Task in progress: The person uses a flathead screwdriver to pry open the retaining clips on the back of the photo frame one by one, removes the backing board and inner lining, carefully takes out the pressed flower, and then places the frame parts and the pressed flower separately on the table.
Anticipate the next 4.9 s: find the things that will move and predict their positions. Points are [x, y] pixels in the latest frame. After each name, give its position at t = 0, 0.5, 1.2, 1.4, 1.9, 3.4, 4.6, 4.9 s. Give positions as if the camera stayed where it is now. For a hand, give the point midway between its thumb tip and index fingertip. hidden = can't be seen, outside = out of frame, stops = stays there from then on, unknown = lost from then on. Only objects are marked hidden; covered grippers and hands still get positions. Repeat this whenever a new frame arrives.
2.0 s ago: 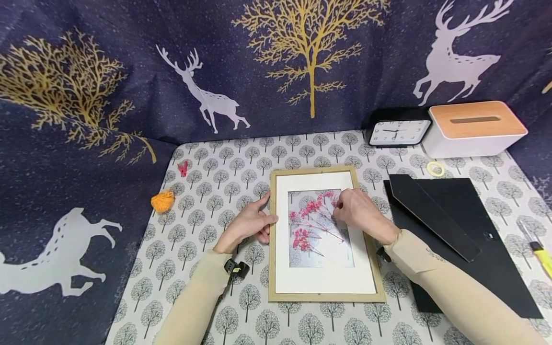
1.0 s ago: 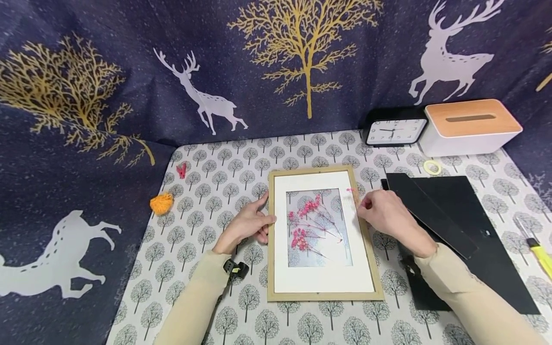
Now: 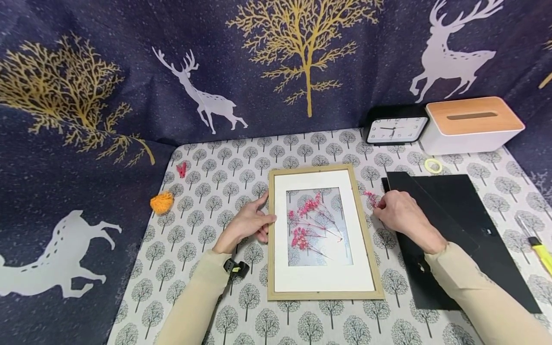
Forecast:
dense pink pressed flower sprig: [314, 207] [314, 207] [314, 207] [314, 207] [315, 208] [373, 203] [373, 210] [373, 210]
right hand: [378, 215] [372, 209] [333, 224] [332, 226] [335, 227] [384, 223] [384, 235] [384, 236]

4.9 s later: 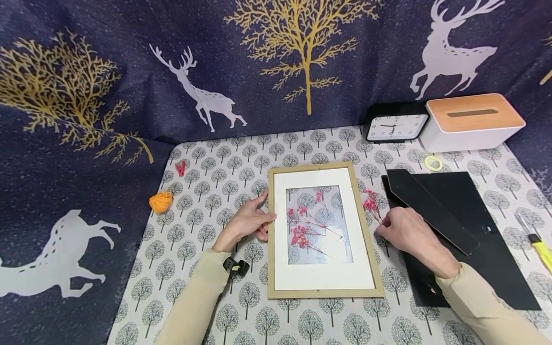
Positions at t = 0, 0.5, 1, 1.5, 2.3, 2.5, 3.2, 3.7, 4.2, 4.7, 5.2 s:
branching pink pressed flower bunch: [308, 222] [308, 222] [308, 222] [308, 222] [308, 224] [308, 224] [332, 215] [365, 217] [375, 218] stops
right hand: [384, 234] [383, 232] [351, 225] [330, 237] [331, 238] [330, 238] [357, 236] [386, 244] [397, 245] stops

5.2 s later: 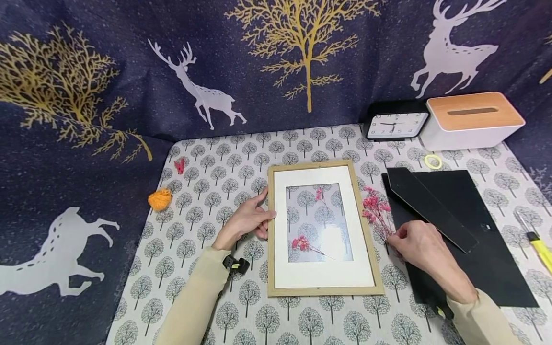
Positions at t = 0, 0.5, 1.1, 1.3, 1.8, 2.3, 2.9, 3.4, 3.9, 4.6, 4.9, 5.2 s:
short bushy pink pressed flower sprig: [304, 245] [304, 245] [304, 245] [304, 246] [300, 245] [305, 232] [363, 213] [374, 215] [374, 215] hidden hidden hidden
right hand: [397, 244] [366, 236] [326, 260] [322, 259] [319, 262] [324, 253] [373, 237] [388, 234] [388, 234] [356, 220] [333, 213] [323, 210]

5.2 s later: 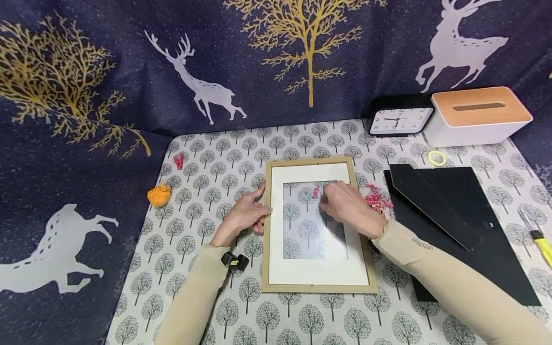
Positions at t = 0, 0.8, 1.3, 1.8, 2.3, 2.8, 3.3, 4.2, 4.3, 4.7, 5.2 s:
tiny pink pressed flower sprig: [317, 195] [316, 194] [335, 202] [375, 225] [375, 231] [373, 233] stops
right hand: [325, 208] [326, 207] [342, 216] [382, 239] [381, 246] [379, 245] [354, 257] [340, 287] [339, 289] [342, 276] [337, 273]

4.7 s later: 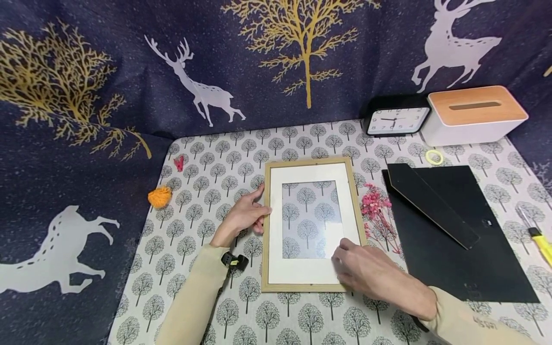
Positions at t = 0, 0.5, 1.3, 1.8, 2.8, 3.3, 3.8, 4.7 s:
white photo frame mat: [313, 219] [313, 220] [313, 220] [314, 216] [305, 183] [285, 175] [287, 178] [289, 179]
right hand: [341, 275] [336, 272] [335, 276] [338, 274] [329, 244] [308, 232] [310, 233] [312, 236]

